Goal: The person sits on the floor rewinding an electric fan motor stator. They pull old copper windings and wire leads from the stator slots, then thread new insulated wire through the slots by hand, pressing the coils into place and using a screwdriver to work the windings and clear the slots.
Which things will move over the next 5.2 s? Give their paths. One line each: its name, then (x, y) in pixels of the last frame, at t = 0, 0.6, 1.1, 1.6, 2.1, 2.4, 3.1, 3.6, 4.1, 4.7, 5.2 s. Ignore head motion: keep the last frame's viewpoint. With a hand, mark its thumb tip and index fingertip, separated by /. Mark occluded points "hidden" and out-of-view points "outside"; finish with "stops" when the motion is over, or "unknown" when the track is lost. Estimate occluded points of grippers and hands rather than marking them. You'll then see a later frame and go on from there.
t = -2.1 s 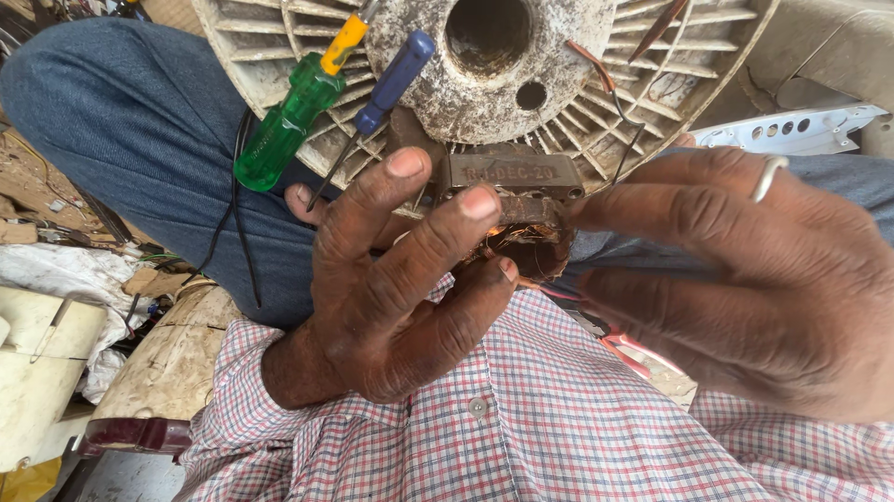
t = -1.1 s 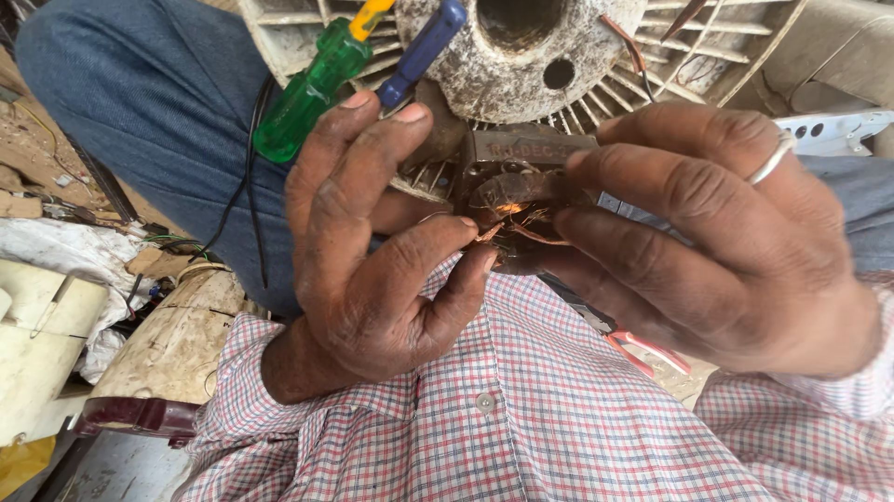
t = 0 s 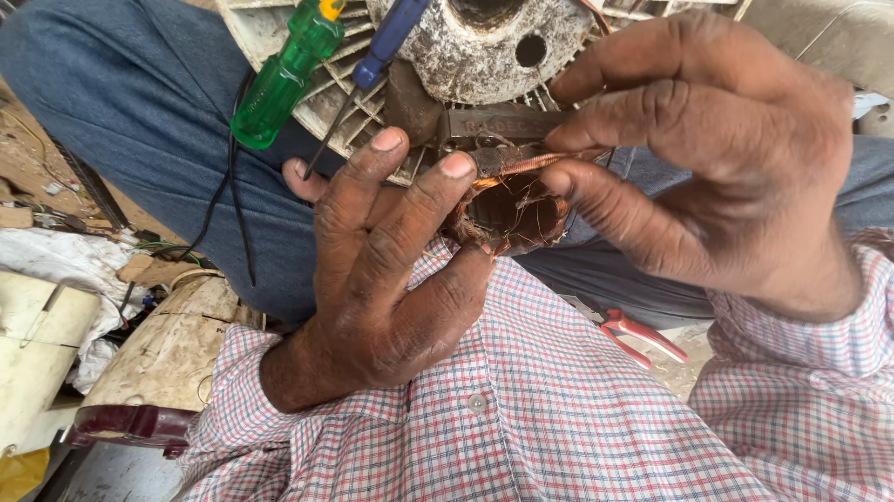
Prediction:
red lead wire with orange sleeve: (538, 162) (534, 153) (527, 157) (548, 139) stops
thin black lead wire: hidden hidden hidden hidden hidden (561, 180) (582, 165) (582, 161) (597, 133) (587, 106) (589, 156)
left hand: (479, 255)/(474, 258) (515, 246)/(482, 212) (486, 240)/(469, 220) (491, 234)/(473, 211) (491, 233)/(473, 212) (481, 252)/(462, 215) (473, 220)/(460, 218) (484, 226)/(465, 223) (451, 178)/(453, 124) (425, 181)/(440, 127) (436, 179)/(453, 121)
right hand: (547, 182)/(571, 130) (548, 164)/(566, 132) (550, 166)/(571, 136) (513, 276)/(510, 222) (502, 255)/(500, 192) (577, 226)/(592, 186) (604, 204)/(623, 176) (616, 198)/(635, 169) (621, 166)/(637, 145) (639, 164)/(647, 140) (649, 216)/(646, 190)

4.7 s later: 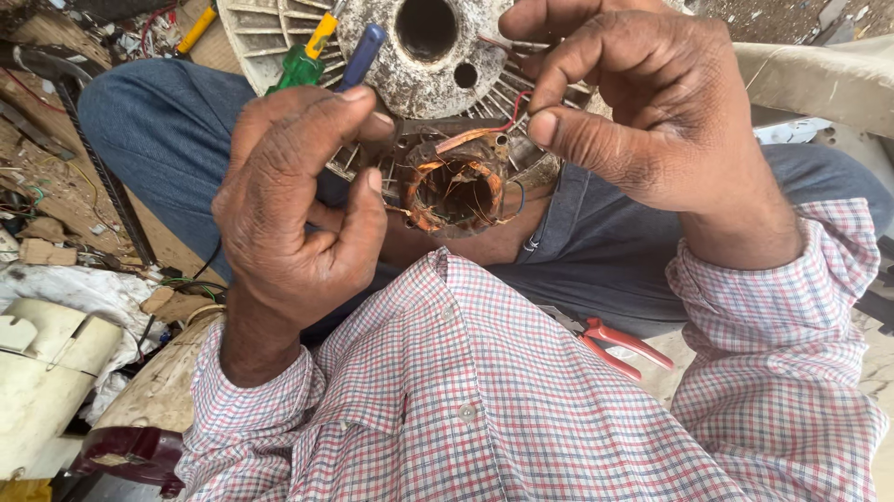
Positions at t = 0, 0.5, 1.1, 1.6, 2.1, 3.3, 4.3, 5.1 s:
red-handled pliers: (606, 339) (606, 339) (606, 339) (606, 339) (606, 339) hidden (542, 286) (559, 276)
thin black lead wire: (531, 117) (541, 161) (549, 152) (579, 135) stops
white lead wire with copper end: (394, 209) (394, 209) (394, 209) (394, 209) (394, 209) (394, 209) (394, 209) (423, 225)
left hand: (374, 162)/(362, 94) (389, 167)/(381, 98) (398, 159)/(393, 98) (301, 177)/(250, 134) (203, 267)/(134, 257) outside (298, 329)/(275, 329) (424, 230)/(400, 187)
right hand: (542, 131)/(543, 109) (564, 180)/(554, 154) (568, 165)/(558, 136) (615, 98)/(631, 75) unknown

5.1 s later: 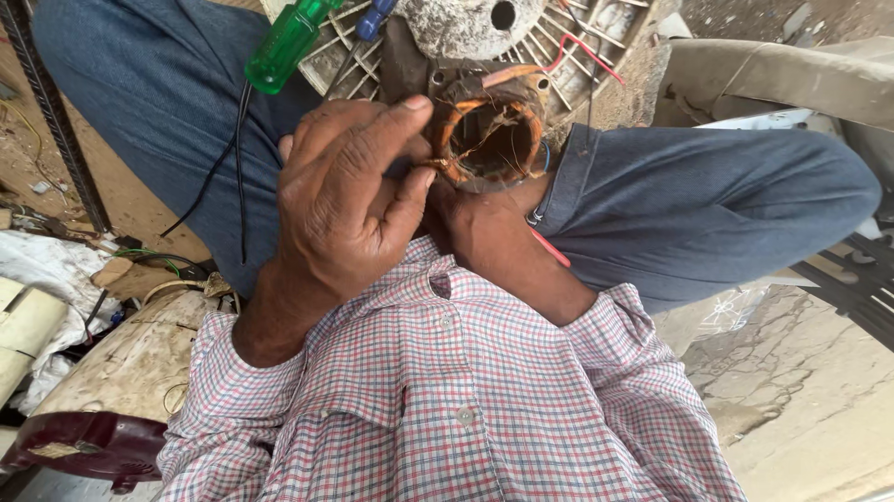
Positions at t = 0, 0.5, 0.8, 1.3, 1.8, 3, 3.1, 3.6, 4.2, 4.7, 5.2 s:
red-handled pliers: (548, 247) (486, 220) (489, 234) stops
white lead wire with copper end: (430, 163) (420, 130) (426, 140) (449, 163) (435, 131) hidden hidden hidden (437, 161) (428, 143) (427, 110)
left hand: (431, 168)/(419, 102) (419, 132)/(390, 56) (424, 147)/(410, 68) (457, 181)/(450, 130) (440, 129)/(429, 65) (466, 145)/(483, 115) (465, 137)/(482, 106) (481, 122)/(497, 107) (408, 142)/(399, 109) (432, 150)/(428, 138) (452, 137)/(473, 112)
right hand: (442, 213)/(434, 175) (464, 291)/(456, 263) (516, 184)/(561, 144) (520, 176)/(547, 147) (525, 179)/(551, 153) (528, 183)/(546, 157) (530, 182)/(547, 158) (534, 177)/(548, 151) stops

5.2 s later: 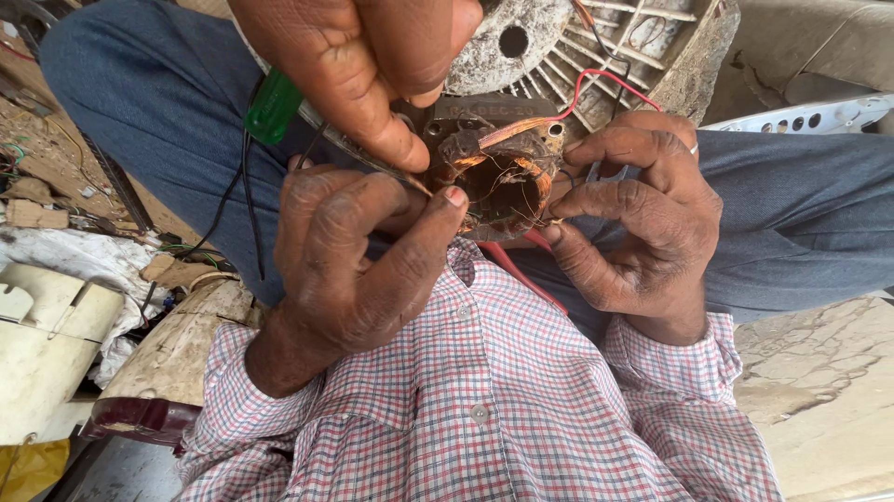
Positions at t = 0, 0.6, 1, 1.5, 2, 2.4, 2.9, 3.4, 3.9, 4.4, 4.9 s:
red lead wire with orange sleeve: (528, 124) (528, 124) (528, 124) (528, 124) (525, 133) (515, 138) (510, 134) (529, 122) (558, 147) (558, 164) (551, 182)
white lead wire with copper end: (416, 184) (388, 178) (400, 181) stops
left hand: (446, 206)/(463, 195) (481, 241)/(478, 237) (433, 185)/(396, 112) (482, 166)/(487, 104) (513, 226)/(553, 173) (510, 231)/(535, 179) (460, 163)/(456, 95) (439, 141)/(405, 53) (453, 144)/(419, 77) (449, 153)/(401, 94) (444, 152)/(402, 91)
right hand: (538, 230)/(559, 206) (484, 236)/(493, 215) (511, 228)/(526, 219) (633, 181)/(671, 160) (605, 194)/(635, 169) (596, 201)/(623, 177) (600, 160)/(632, 111) (553, 111)/(548, 82) (580, 143)/(575, 94) (582, 163)/(582, 119) (573, 204)/(572, 146)

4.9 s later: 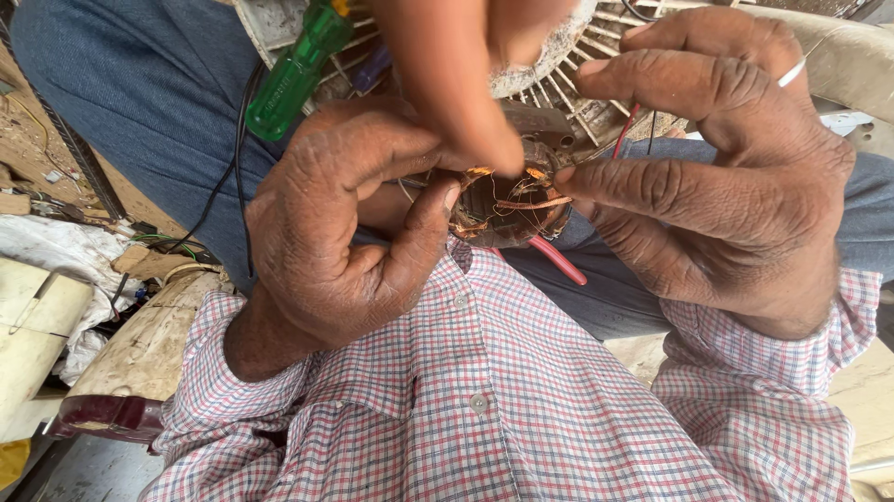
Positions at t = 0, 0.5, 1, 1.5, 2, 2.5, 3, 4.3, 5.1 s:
red lead wire with orange sleeve: (548, 204) (546, 211) (560, 209) (577, 171) (562, 106) (540, 84) stops
left hand: (453, 176)/(423, 126) (496, 178)/(512, 145) (517, 224)/(548, 161) (511, 166)/(556, 106) (483, 150)/outside (517, 146)/(504, 0) (514, 141)/outside (434, 214)/(407, 152) (493, 228)/(495, 220)
right hand: (566, 224)/(570, 175) (567, 236)/(576, 181) (577, 239)/(575, 178) (608, 175)/(611, 136) (611, 109)/(607, 79) (603, 161)/(615, 118) (557, 202)/(576, 147) (608, 163)/(610, 149) (613, 168)/(623, 152)

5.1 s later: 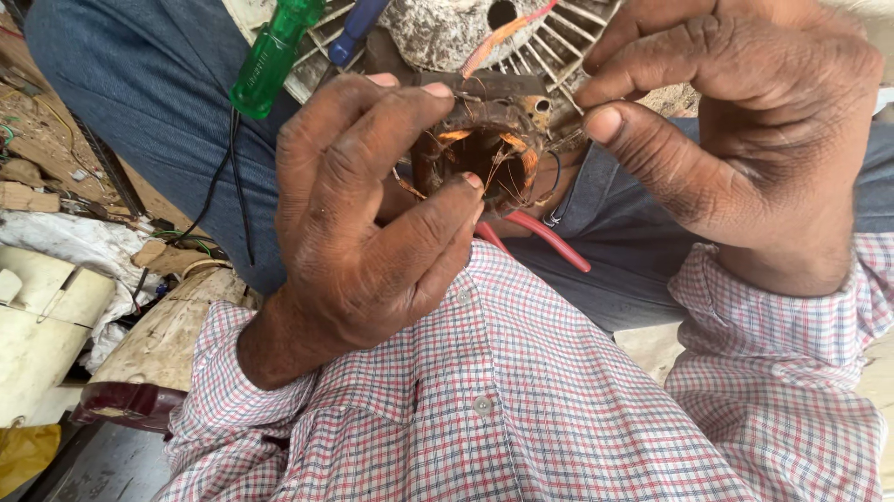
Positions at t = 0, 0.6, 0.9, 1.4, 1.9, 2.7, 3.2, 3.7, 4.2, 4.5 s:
green-handled screwdriver: (274, 53) (274, 53) (274, 53) (274, 53) (274, 53) (274, 53) (274, 53) (274, 53) (274, 53) (245, 6)
blue-handled screwdriver: (358, 28) (358, 28) (358, 28) (358, 28) (358, 28) (358, 28) (358, 28) (358, 28) (358, 28) outside
thin black lead wire: (576, 123) (565, 106) (568, 105) (568, 105) (569, 96) (535, 124) (536, 126) (542, 132) (546, 140) (541, 131)
left hand: (472, 195)/(470, 182) (468, 179)/(446, 164) (488, 186)/(453, 148) (488, 150)/(485, 128) (480, 165)/(503, 138) (482, 174)/(509, 125) (445, 166)/(459, 102) (250, 135)/(219, 107) (334, 94)/(318, 42) (316, 91)/(302, 40)
right hand: (595, 121)/(604, 100) (579, 93)/(591, 65) (583, 106)/(596, 75) (587, 108)/(600, 76) (586, 103)/(600, 66) (544, 140)/(549, 97) (547, 145)/(548, 103) (550, 156)/(551, 110) stops

